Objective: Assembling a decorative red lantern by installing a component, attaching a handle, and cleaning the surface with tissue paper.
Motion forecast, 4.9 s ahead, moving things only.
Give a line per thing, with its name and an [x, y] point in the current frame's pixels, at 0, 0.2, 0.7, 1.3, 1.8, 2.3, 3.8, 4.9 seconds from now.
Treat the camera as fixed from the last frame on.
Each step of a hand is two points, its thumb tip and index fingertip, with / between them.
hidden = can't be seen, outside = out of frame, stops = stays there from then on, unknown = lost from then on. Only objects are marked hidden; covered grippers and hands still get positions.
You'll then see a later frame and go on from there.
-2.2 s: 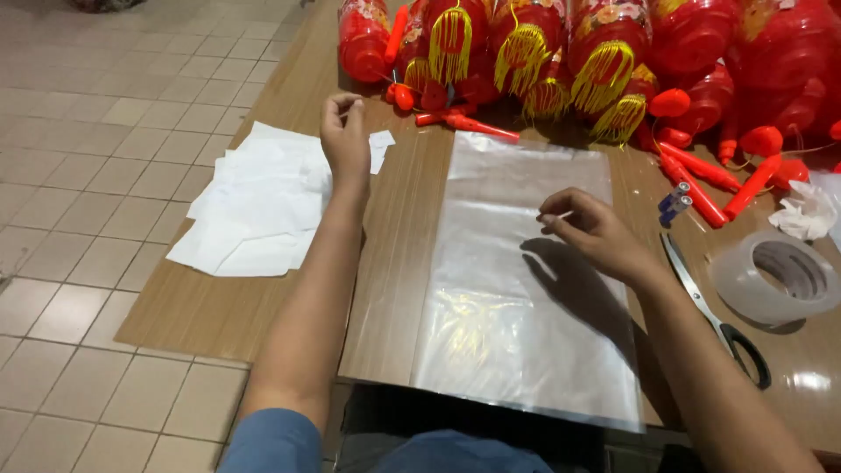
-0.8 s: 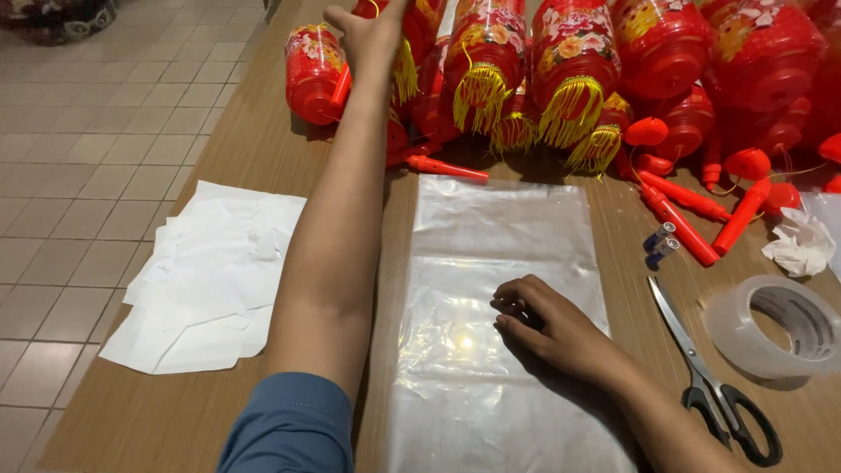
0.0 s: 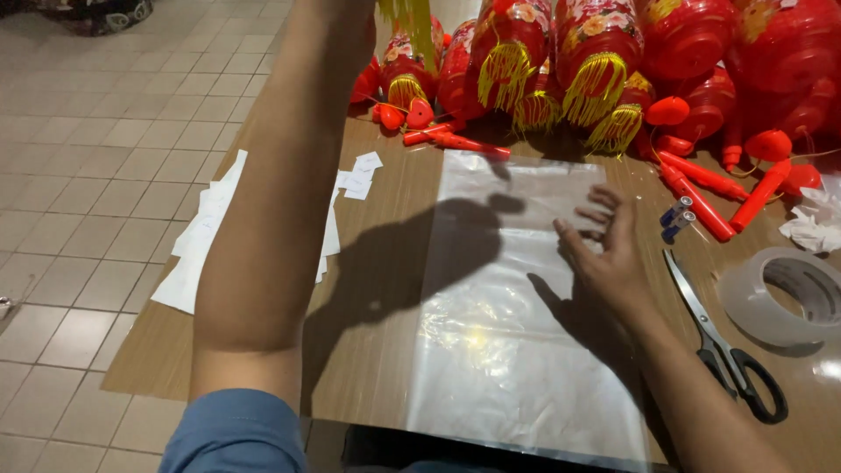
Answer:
red floral lantern with yellow tassel: [405, 11] [507, 38] [383, 120] [371, 146] [372, 138] stops
red tube lantern handle: [564, 121] [644, 142] [577, 216] [550, 212] [533, 234] [517, 226] [516, 220] [509, 219]
red handle cap on wire: hidden hidden [557, 174] [518, 183] [500, 218] [480, 211] [477, 210] [465, 207]
left hand: outside outside [334, 142]/[305, 101] [336, 187]/[312, 119] [510, 233]/[508, 208] [491, 222]/[484, 210] [492, 223]/[473, 213] [484, 206]/[460, 220]
right hand: [553, 233]/[593, 195] [571, 200]/[662, 140] [550, 227]/[556, 190] [545, 226]/[531, 214] [537, 235]/[511, 230] [503, 251]/[482, 222] [515, 235]/[512, 229] [509, 229]/[505, 217]

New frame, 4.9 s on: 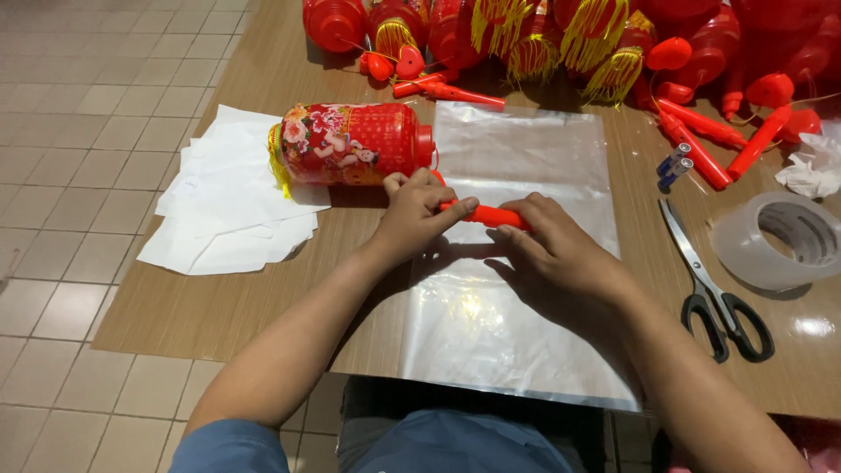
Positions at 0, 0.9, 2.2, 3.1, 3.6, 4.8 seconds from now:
red tube lantern handle: [499, 217] [509, 208] [476, 207] stops
red handle cap on wire: [453, 206] [491, 243] [484, 249] stops
pair of blue and white batteries: [674, 166] [674, 166] [585, 154] [560, 179] [524, 169] [509, 181]
left hand: [473, 205]/[449, 220] [503, 247]/[493, 203] [485, 220]/[490, 206] [484, 221]/[494, 213] [483, 218]/[498, 201] [487, 222]/[502, 204]
right hand: [499, 229]/[495, 215] [502, 225]/[504, 207] [573, 115]/[575, 140] [526, 149]/[540, 164] [532, 172]/[529, 150] [506, 182]/[501, 162]

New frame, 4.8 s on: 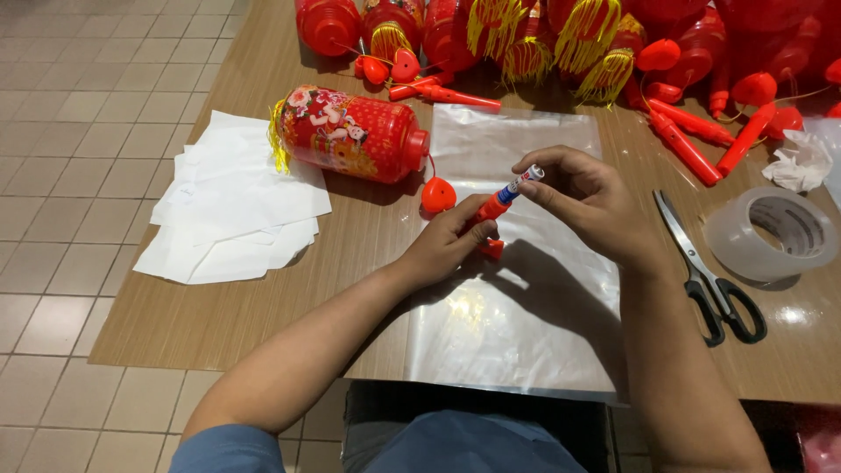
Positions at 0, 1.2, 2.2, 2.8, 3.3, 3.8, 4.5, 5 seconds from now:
red floral lantern with yellow tassel: [351, 133] [351, 133] [534, 132] [543, 141] stops
red tube lantern handle: [486, 213] [432, 171] [450, 179] [480, 197] [480, 206] [472, 213] [473, 205] [458, 211]
red handle cap on wire: [493, 248] [519, 202] [528, 167] [516, 195] [513, 203] [508, 210] [504, 205] [501, 206]
pair of blue and white batteries: [520, 184] [432, 136] [468, 155] hidden hidden hidden hidden hidden
left hand: [494, 223]/[507, 205] [434, 165]/[448, 155] [462, 190]/[457, 163] [472, 207]/[485, 180] [471, 218]/[487, 191] [472, 225]/[487, 201] [461, 226]/[473, 191] [465, 220]/[470, 203]
right hand: [516, 184]/[509, 165] [528, 220]/[524, 206] [520, 191]/[521, 154] [501, 215]/[502, 184] [501, 226]/[499, 197] stops

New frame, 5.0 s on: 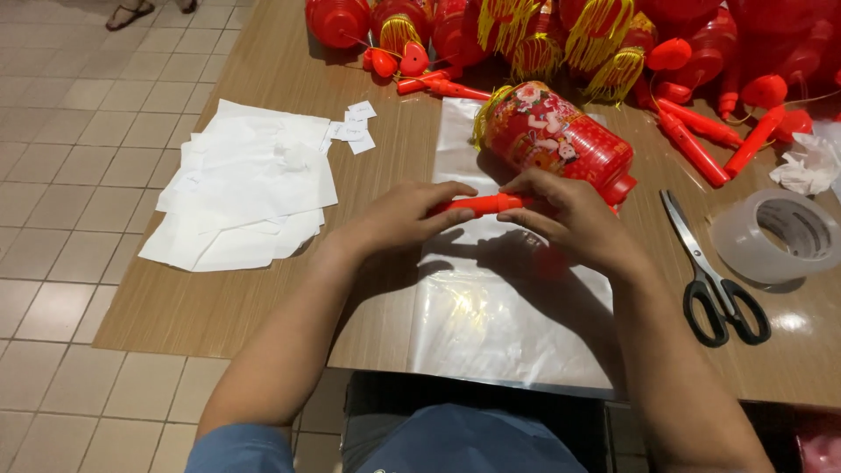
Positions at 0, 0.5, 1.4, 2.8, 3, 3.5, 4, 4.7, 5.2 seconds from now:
red tube lantern handle: [465, 206] [482, 197] [478, 211] [473, 209] [473, 208] [480, 210] [477, 174] [491, 252] [458, 257]
red handle cap on wire: [509, 202] [516, 197] [514, 201] [515, 201] [518, 200] [522, 204] [503, 136] [474, 202] [434, 212]
left hand: [473, 216]/[477, 198] [476, 204]/[477, 186] [474, 223]/[477, 225] [473, 214]/[481, 217] [472, 217]/[478, 211] [479, 219]/[480, 207] [480, 181]/[494, 192] [431, 166]/[509, 233] [388, 135]/[458, 148]
right hand: [503, 220]/[503, 194] [510, 209]/[505, 195] [503, 223]/[505, 195] [508, 221]/[509, 190] [510, 221]/[509, 194] [515, 220]/[511, 201] [485, 195]/[492, 200] [478, 231]/[457, 234] [442, 248]/[426, 233]

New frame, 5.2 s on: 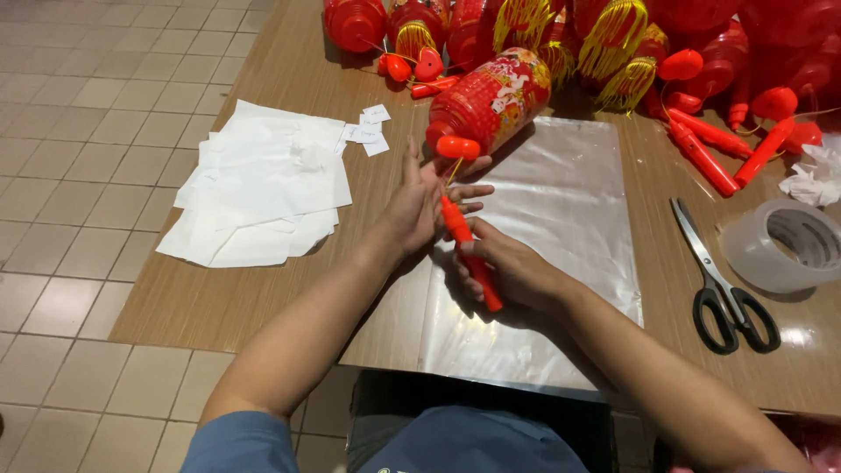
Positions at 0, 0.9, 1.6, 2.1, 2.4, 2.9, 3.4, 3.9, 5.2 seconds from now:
red tube lantern handle: [473, 258] [479, 231] [485, 221] [489, 223] [486, 229] [484, 230] [491, 229] [487, 229] [483, 204]
red handle cap on wire: [451, 213] [472, 184] [474, 181] [481, 184] [476, 182] [476, 182] [483, 182] [478, 181] [470, 176]
left hand: [406, 136]/[473, 152] [462, 168]/[490, 171] [463, 167]/[492, 172] [471, 171]/[496, 173] [471, 169]/[491, 176] [470, 167]/[486, 172] [479, 170]/[505, 168] [471, 166]/[497, 171] [472, 172]/[478, 172]
right hand: [458, 248]/[442, 233] [479, 227]/[456, 221] [483, 215]/[461, 210] [488, 214]/[467, 210] [481, 215]/[459, 209] [472, 211]/[460, 202] [489, 198]/[464, 224] [488, 203]/[464, 223] [477, 214]/[476, 200]

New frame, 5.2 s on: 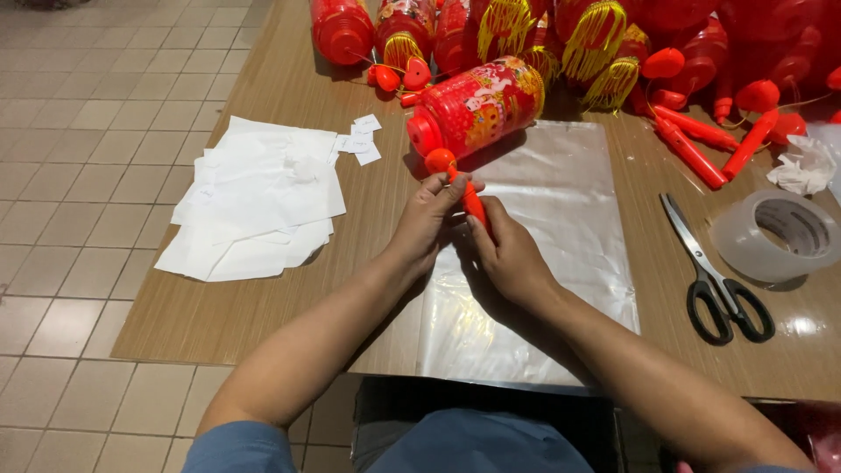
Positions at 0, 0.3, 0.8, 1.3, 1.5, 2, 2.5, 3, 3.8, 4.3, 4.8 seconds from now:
red tube lantern handle: [474, 208] [482, 207] [481, 208] [476, 208] [476, 209] [475, 211] [482, 225] [482, 225] [476, 212] [491, 213] [479, 219]
left hand: [461, 177]/[468, 176] [459, 164]/[480, 168] [454, 163]/[478, 164] [464, 174]/[470, 179] [455, 166]/[478, 170] [459, 169]/[474, 174] [452, 169]/[479, 173] [457, 170]/[482, 173] [465, 170]/[471, 178] [458, 170]/[484, 171] [461, 164]/[470, 171]
right hand: [468, 218]/[466, 204] [483, 205]/[465, 204] [480, 206]/[462, 208] [475, 215]/[464, 214] [476, 211]/[461, 214] [476, 214]/[458, 216] [478, 206]/[454, 217] [476, 201]/[450, 219] [465, 222]/[464, 206] [490, 211]/[468, 218] [481, 211]/[458, 209]

